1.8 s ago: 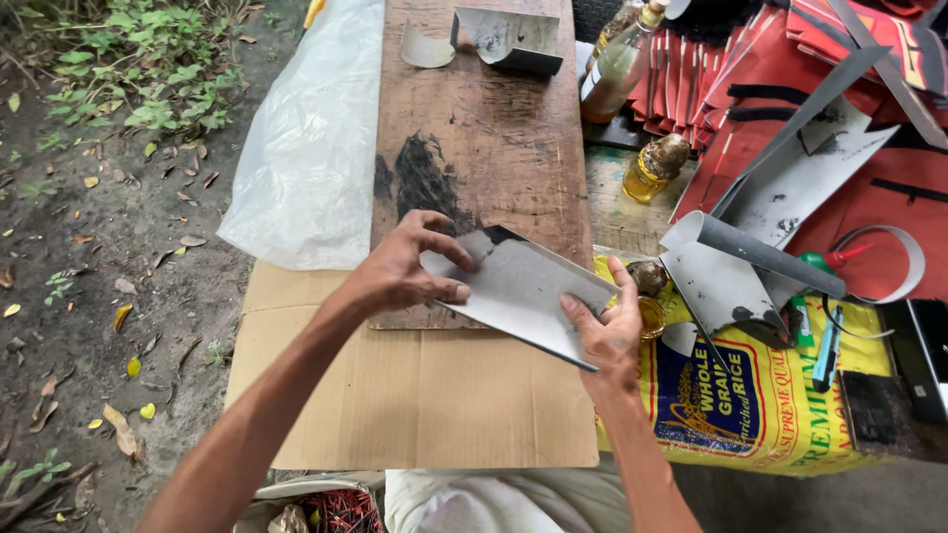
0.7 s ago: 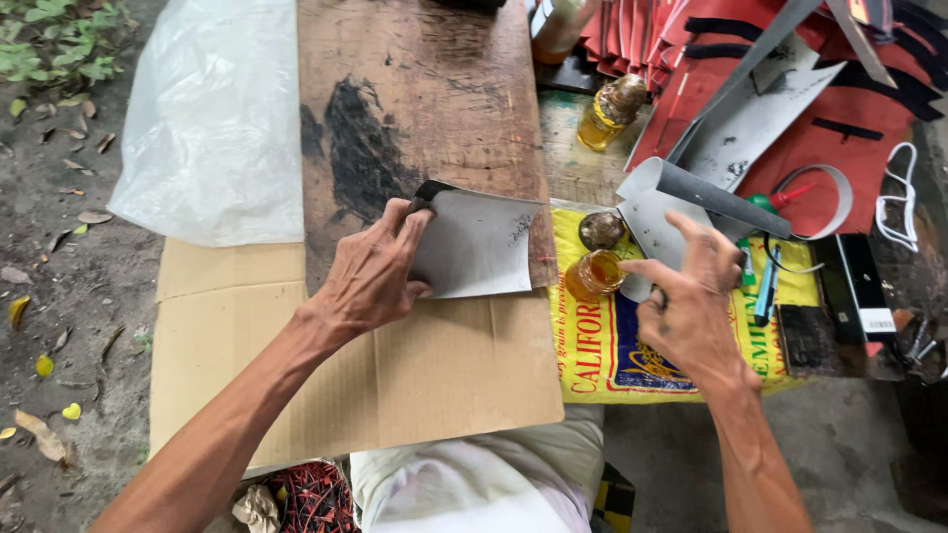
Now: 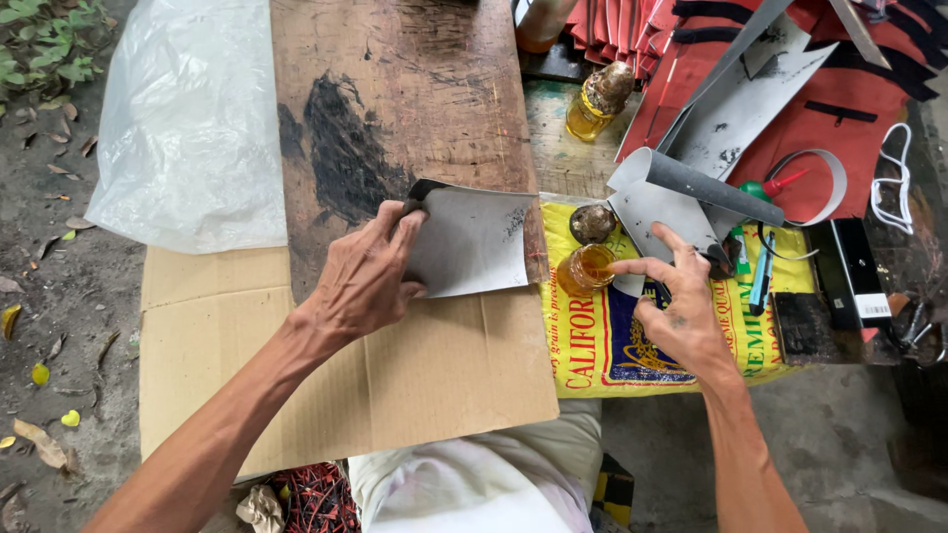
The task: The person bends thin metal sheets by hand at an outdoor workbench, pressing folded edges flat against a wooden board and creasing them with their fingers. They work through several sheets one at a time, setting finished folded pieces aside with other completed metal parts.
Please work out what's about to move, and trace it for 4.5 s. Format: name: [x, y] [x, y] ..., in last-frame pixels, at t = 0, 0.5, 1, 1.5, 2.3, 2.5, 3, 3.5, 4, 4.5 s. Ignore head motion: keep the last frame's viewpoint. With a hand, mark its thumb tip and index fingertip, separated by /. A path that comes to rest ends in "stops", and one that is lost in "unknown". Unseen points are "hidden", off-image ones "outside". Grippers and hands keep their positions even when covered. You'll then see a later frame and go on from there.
grey curved sheet with a black corner: [468, 240] [469, 238] [469, 233] [460, 230] stops
left hand: [419, 295]/[417, 215] [421, 293]/[421, 210] [423, 290]/[417, 206] [421, 288]/[404, 204] [378, 255]/[407, 201] [376, 252]/[405, 199] [375, 253]/[406, 201] [375, 256]/[405, 203] [372, 256]/[404, 202] [363, 236]/[400, 220]
right hand: [647, 306]/[619, 268] [582, 342]/[575, 279] [514, 356]/[537, 278] [513, 353]/[529, 272] [455, 364]/[429, 281] [453, 361]/[424, 279] [466, 356]/[427, 280] [543, 341]/[532, 264] [456, 353]/[427, 273] [582, 256]/[608, 167]

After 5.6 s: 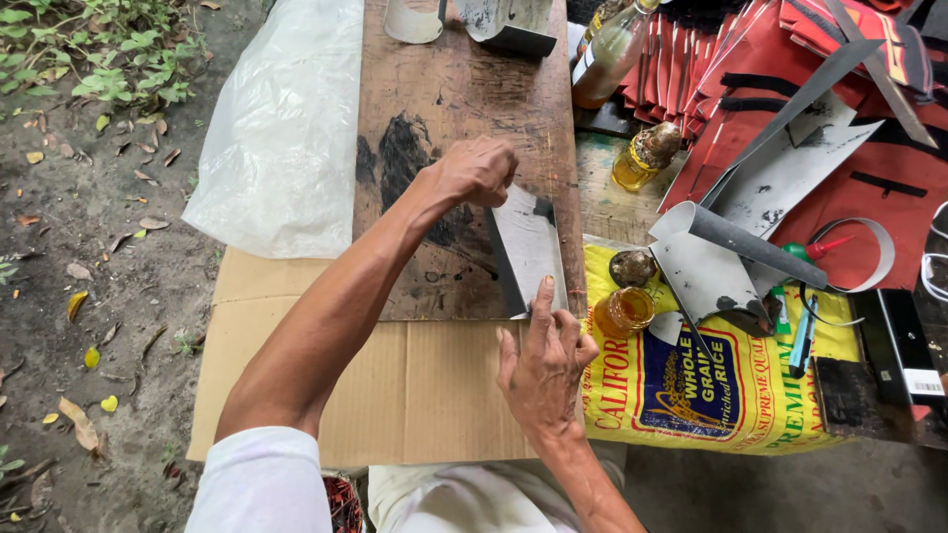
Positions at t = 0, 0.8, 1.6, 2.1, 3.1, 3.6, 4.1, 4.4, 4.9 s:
left hand: [489, 188]/[501, 180] [490, 257]/[443, 175] [466, 268]/[472, 189] [470, 273]/[489, 193] [481, 304]/[561, 275] [479, 303]/[560, 276] [501, 298]/[562, 285] stops
right hand: [501, 336]/[551, 283] [494, 352]/[536, 287] [528, 327]/[566, 279] [537, 329]/[571, 279] [499, 329]/[572, 285] [506, 323]/[572, 282] [652, 343]/[652, 302] [657, 351]/[627, 316] [678, 358]/[651, 314]

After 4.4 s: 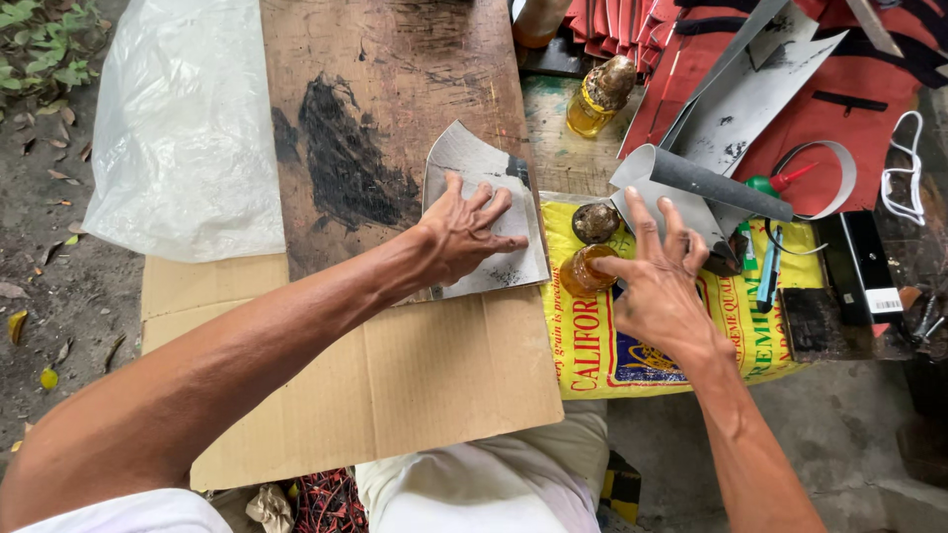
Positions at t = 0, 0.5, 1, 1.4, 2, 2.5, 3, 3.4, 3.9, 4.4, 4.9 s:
left hand: [465, 260]/[525, 243] [463, 264]/[527, 242] [460, 263]/[527, 242] [456, 266]/[528, 242] [451, 267]/[527, 240] [460, 269]/[531, 243] [458, 271]/[531, 241] [453, 273]/[530, 242] [458, 269]/[530, 243] [451, 271]/[528, 241] [449, 281]/[529, 244]
right hand: [626, 302]/[593, 269] [647, 307]/[616, 265] [622, 298]/[596, 271] [643, 324]/[619, 270] [609, 351]/[600, 301] [522, 354]/[551, 278] [503, 366]/[521, 280] [474, 376]/[467, 284] [510, 362]/[522, 276] [534, 347]/[551, 265] [479, 356]/[468, 273]

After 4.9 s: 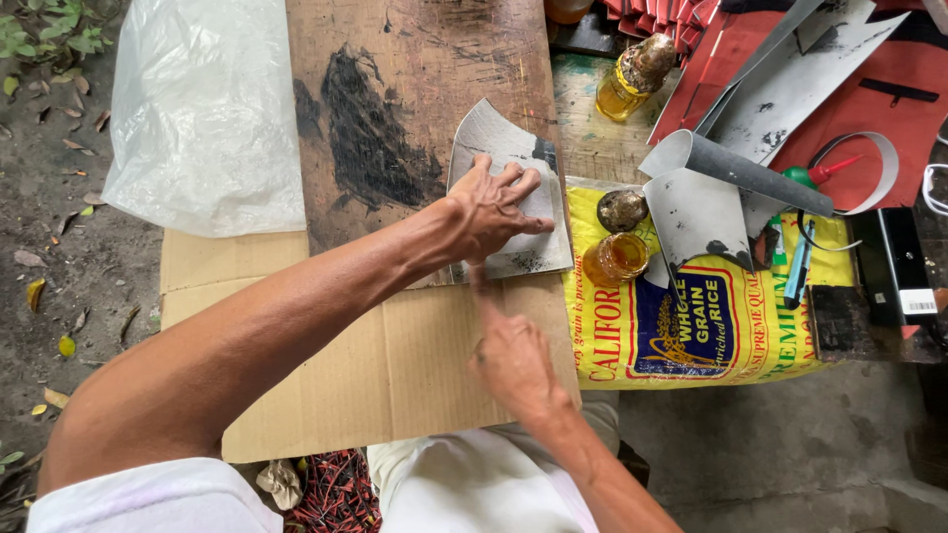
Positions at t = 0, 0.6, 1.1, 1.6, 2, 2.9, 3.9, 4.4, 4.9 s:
left hand: [467, 265]/[550, 230] [476, 251]/[552, 229] [476, 248]/[552, 229] [481, 249]/[551, 230] [478, 261]/[550, 231] [480, 245]/[553, 228] [471, 226]/[554, 210] [466, 210]/[553, 202] [471, 222]/[547, 211]
right hand: [495, 342]/[488, 258] [561, 332]/[566, 250] [559, 339]/[562, 257] [505, 340]/[491, 265] [509, 336]/[490, 260] [558, 326]/[562, 243] [661, 298]/[631, 253] [668, 289]/[634, 259] [690, 315]/[656, 291]

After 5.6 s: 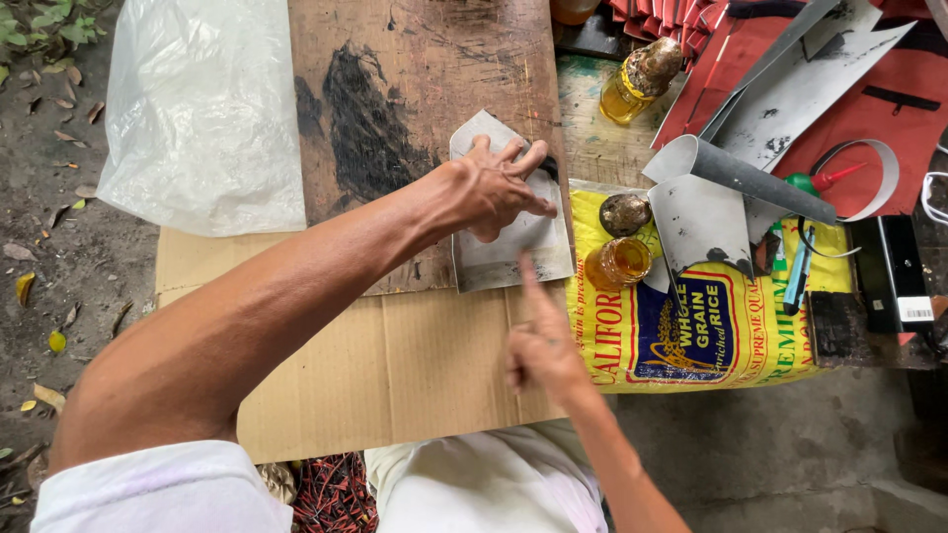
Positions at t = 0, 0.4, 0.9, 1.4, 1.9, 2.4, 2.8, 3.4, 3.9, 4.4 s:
grey curved sheet with a black corner: [507, 206] [504, 207] [505, 205] [504, 205] [503, 206] [503, 205] [504, 204] [502, 204] [501, 204] [496, 226]
left hand: [483, 218]/[555, 214] [482, 219]/[554, 215] [484, 216]/[555, 212] [478, 217]/[553, 208] [477, 224]/[553, 211] [482, 211]/[553, 209] [485, 211]/[553, 209] [475, 210]/[554, 206] [473, 207]/[551, 193] [468, 225]/[547, 214]
right hand: [516, 344]/[529, 259] [534, 326]/[553, 246] [493, 333]/[484, 246] [550, 313]/[556, 233] [550, 313]/[554, 231] [492, 339]/[470, 257] [541, 320]/[534, 242] [551, 341]/[560, 256] [598, 310]/[577, 258] [644, 300]/[615, 265]

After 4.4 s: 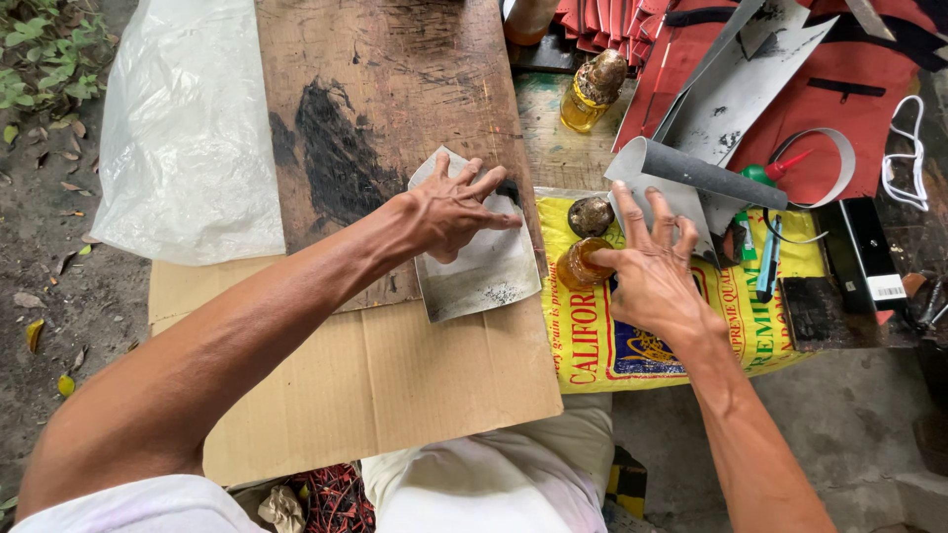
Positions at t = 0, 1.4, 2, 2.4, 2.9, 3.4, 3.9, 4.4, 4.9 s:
left hand: [445, 240]/[521, 224] [452, 248]/[524, 233] [455, 239]/[524, 229] [452, 240]/[523, 222] [454, 238]/[522, 221] [454, 233]/[522, 220] [454, 232]/[522, 218] [451, 226]/[518, 211] [442, 221]/[512, 201]
right hand: [620, 299]/[589, 267] [514, 335]/[538, 258] [501, 336]/[512, 255] [487, 341]/[493, 254] [530, 326]/[530, 243] [480, 333]/[471, 255] [537, 316]/[528, 238] [512, 356]/[489, 278] [535, 369]/[508, 291]

